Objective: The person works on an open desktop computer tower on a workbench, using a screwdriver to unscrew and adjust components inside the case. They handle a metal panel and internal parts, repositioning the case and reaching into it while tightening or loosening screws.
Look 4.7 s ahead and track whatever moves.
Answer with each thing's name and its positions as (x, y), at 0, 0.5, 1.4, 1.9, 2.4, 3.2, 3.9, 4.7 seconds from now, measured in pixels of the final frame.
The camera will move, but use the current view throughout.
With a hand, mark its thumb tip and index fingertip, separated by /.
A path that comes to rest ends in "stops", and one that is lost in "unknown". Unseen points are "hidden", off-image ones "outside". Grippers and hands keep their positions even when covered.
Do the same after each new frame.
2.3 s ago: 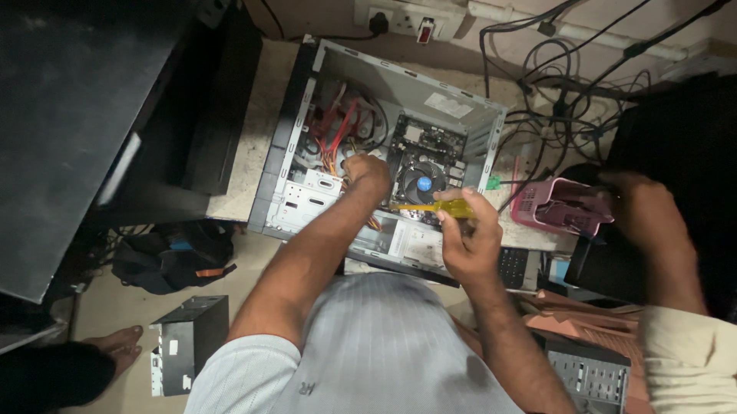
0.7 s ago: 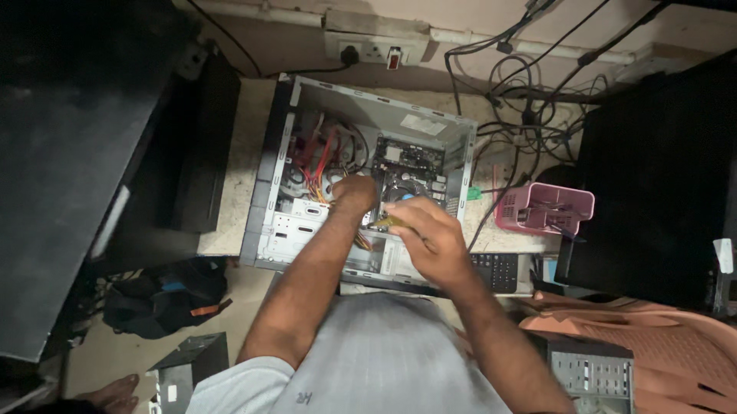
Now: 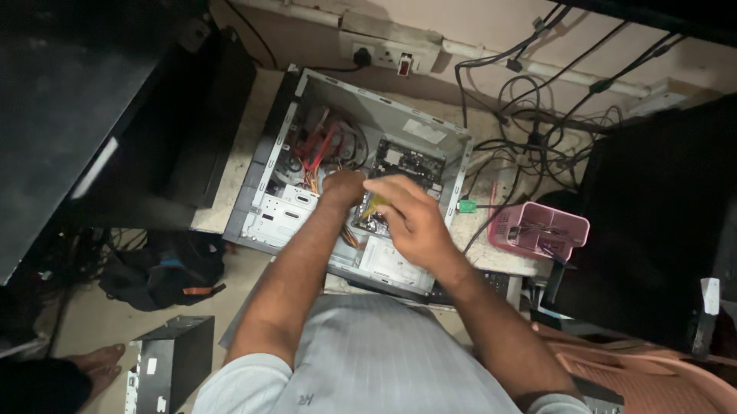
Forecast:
yellow screwdriver: (374, 204) (359, 206) (379, 189) (372, 206) (381, 198) (384, 198) (387, 198) (661, 264)
left hand: (356, 193)/(359, 188) (362, 189)/(358, 187) (361, 190)/(359, 183) (357, 187)/(356, 185) (361, 191)/(359, 186) (362, 191)/(359, 188) (365, 192)/(360, 188) (485, 175)/(490, 165)
right hand: (377, 208)/(367, 185) (358, 200)/(355, 168) (379, 198)/(367, 171) (374, 206)/(371, 180) (378, 208)/(365, 179) (372, 203)/(368, 174) (397, 206)/(383, 179) outside

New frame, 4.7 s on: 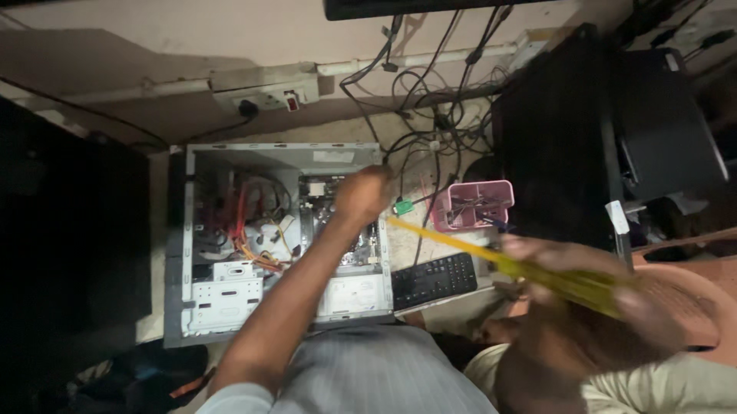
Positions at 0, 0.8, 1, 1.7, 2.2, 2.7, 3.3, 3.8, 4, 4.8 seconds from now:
yellow screwdriver: (507, 265) (637, 266) (638, 259) (563, 255) (534, 256) (503, 237) (418, 188) (327, 170) (322, 172) (315, 188)
small metal screw: hidden hidden hidden (365, 205) (350, 214) (334, 228) hidden hidden hidden hidden
left hand: (389, 189)/(389, 178) (428, 159)/(428, 160) (439, 165)/(438, 164) (362, 207)/(367, 200) (343, 217)/(348, 209) (329, 232)/(331, 225) (318, 224)/(299, 202) (320, 206)/(307, 196) (318, 210)/(300, 196) (299, 219)/(297, 212)
right hand: (600, 302)/(597, 257) (713, 294)/(679, 253) (713, 317)/(707, 265) (623, 270)/(720, 281) (585, 267)/(663, 272) (544, 235)/(616, 220) (444, 190)/(481, 165) (337, 169)/(338, 143) (336, 172)/(334, 144) (323, 187)/(325, 160)

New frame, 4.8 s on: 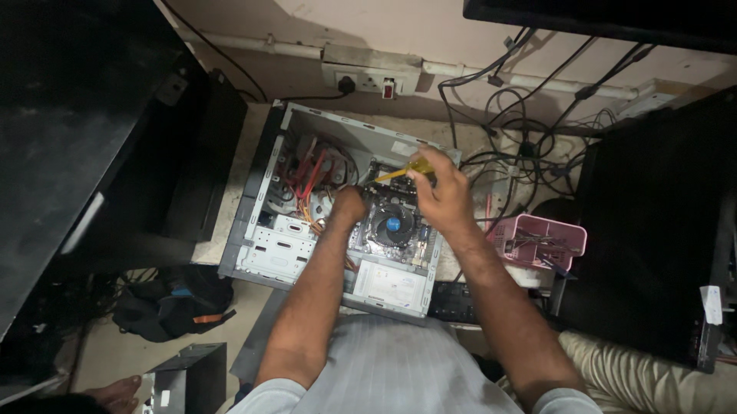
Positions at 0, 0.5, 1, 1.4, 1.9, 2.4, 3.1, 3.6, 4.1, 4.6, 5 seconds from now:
yellow screwdriver: (404, 171) (392, 171) (379, 148) (382, 155) (388, 153) (387, 157) (391, 155) (387, 159) (380, 162) (525, 182) (669, 235)
left hand: (365, 199)/(364, 192) (372, 198)/(368, 186) (371, 197)/(369, 188) (369, 199)/(367, 191) (374, 197)/(369, 187) (372, 197)/(371, 183) (373, 197)/(373, 180) (374, 195)/(373, 183) (365, 199)/(366, 190) (383, 191)/(382, 180) (504, 209)/(503, 206)
right hand: (411, 172)/(424, 147) (395, 172)/(401, 145) (377, 141)/(367, 116) (380, 144)/(376, 117) (379, 142)/(378, 110) (381, 137)/(382, 107) (386, 144)/(388, 112) (386, 141)/(382, 113) (382, 148)/(371, 122) (555, 183)/(581, 144) (704, 258)/outside

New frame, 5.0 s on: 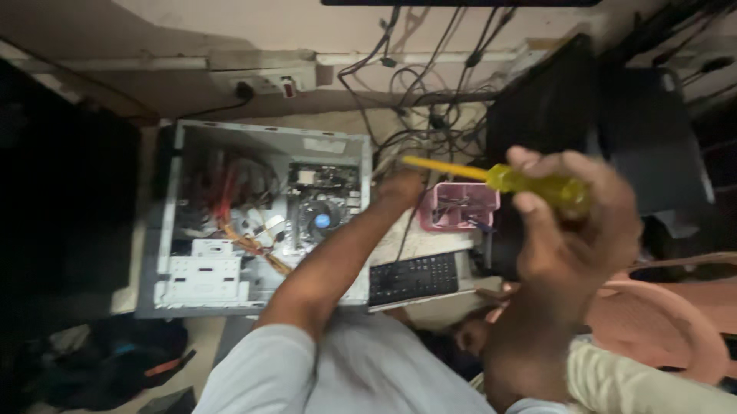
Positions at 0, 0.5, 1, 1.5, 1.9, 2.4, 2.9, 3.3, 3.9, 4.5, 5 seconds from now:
yellow screwdriver: (489, 176) (544, 197) (468, 198) (364, 204) (361, 202) (361, 193) (370, 184) (369, 178) (334, 156) stops
small metal screw: hidden hidden (348, 175) (310, 181) (304, 182) (303, 182) (312, 188) hidden hidden hidden hidden
left hand: (415, 183)/(414, 180) (413, 172)/(412, 171) (341, 166)/(345, 153) (301, 187)/(300, 171) (299, 186)/(298, 170) (299, 185)/(295, 171) (307, 191)/(306, 179) (316, 206)/(307, 178) (300, 223)/(297, 213) (299, 219)/(300, 210) (299, 217)/(298, 206)
right hand: (521, 189)/(565, 167) (596, 217)/(654, 207) (522, 209)/(571, 197) (400, 203)/(421, 180) (400, 206)/(422, 181) (400, 193)/(419, 166) (397, 184)/(428, 149) (387, 177)/(409, 144) (338, 152)/(343, 123) stops

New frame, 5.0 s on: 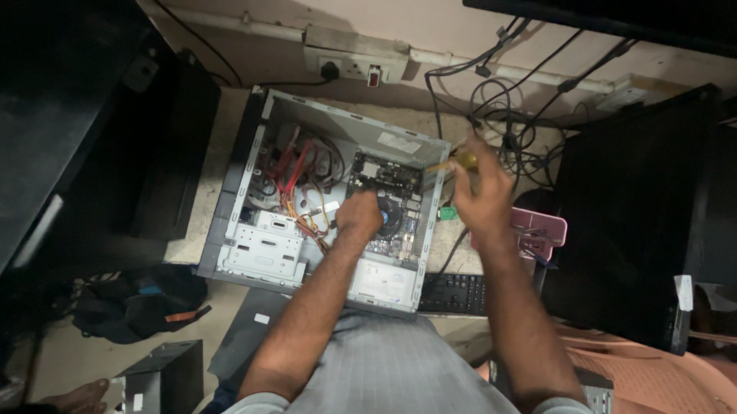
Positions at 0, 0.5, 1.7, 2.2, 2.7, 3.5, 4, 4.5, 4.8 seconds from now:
yellow screwdriver: (454, 162) (445, 178) (448, 137) (446, 148) (458, 144) (462, 149) (463, 144) (490, 144) (613, 191)
right hand: (456, 165)/(469, 138) (446, 184)/(462, 161) (444, 124)/(447, 89) (446, 125)/(450, 99) (456, 133)/(458, 102) (467, 129)/(478, 108) (469, 133)/(464, 105) (513, 139)/(518, 114) (624, 197)/(670, 179)

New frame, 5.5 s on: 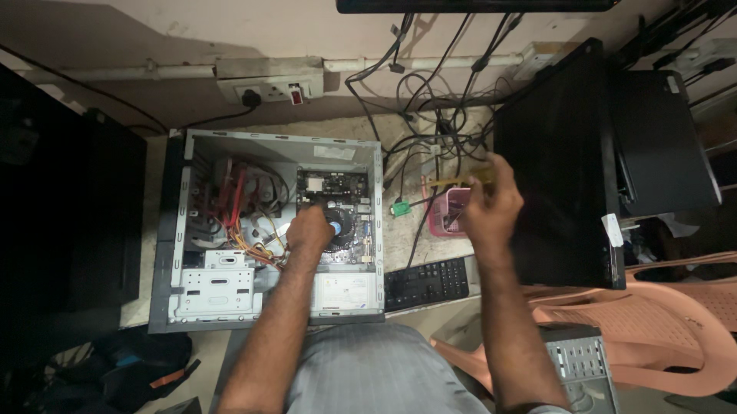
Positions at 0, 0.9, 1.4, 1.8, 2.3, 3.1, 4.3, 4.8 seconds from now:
yellow screwdriver: (465, 178) (467, 182) (514, 193) (513, 208) (470, 247) (468, 272) (487, 233) (489, 216)
small metal screw: hidden hidden hidden hidden (341, 199) (295, 201) (302, 177) (309, 197)
left hand: (328, 227)/(323, 213) (331, 226)/(325, 208) (414, 197)/(414, 161) (412, 187)/(414, 173) (331, 190)/(323, 178) (286, 204)/(276, 193) (295, 181)/(287, 169) (302, 197)/(294, 186)
right hand: (474, 177)/(487, 153) (474, 180)/(485, 156) (534, 197)/(565, 171) (540, 215)/(580, 193) (514, 259)/(570, 244) (521, 284)/(585, 289) (538, 243)/(593, 241) (531, 215)/(586, 202)

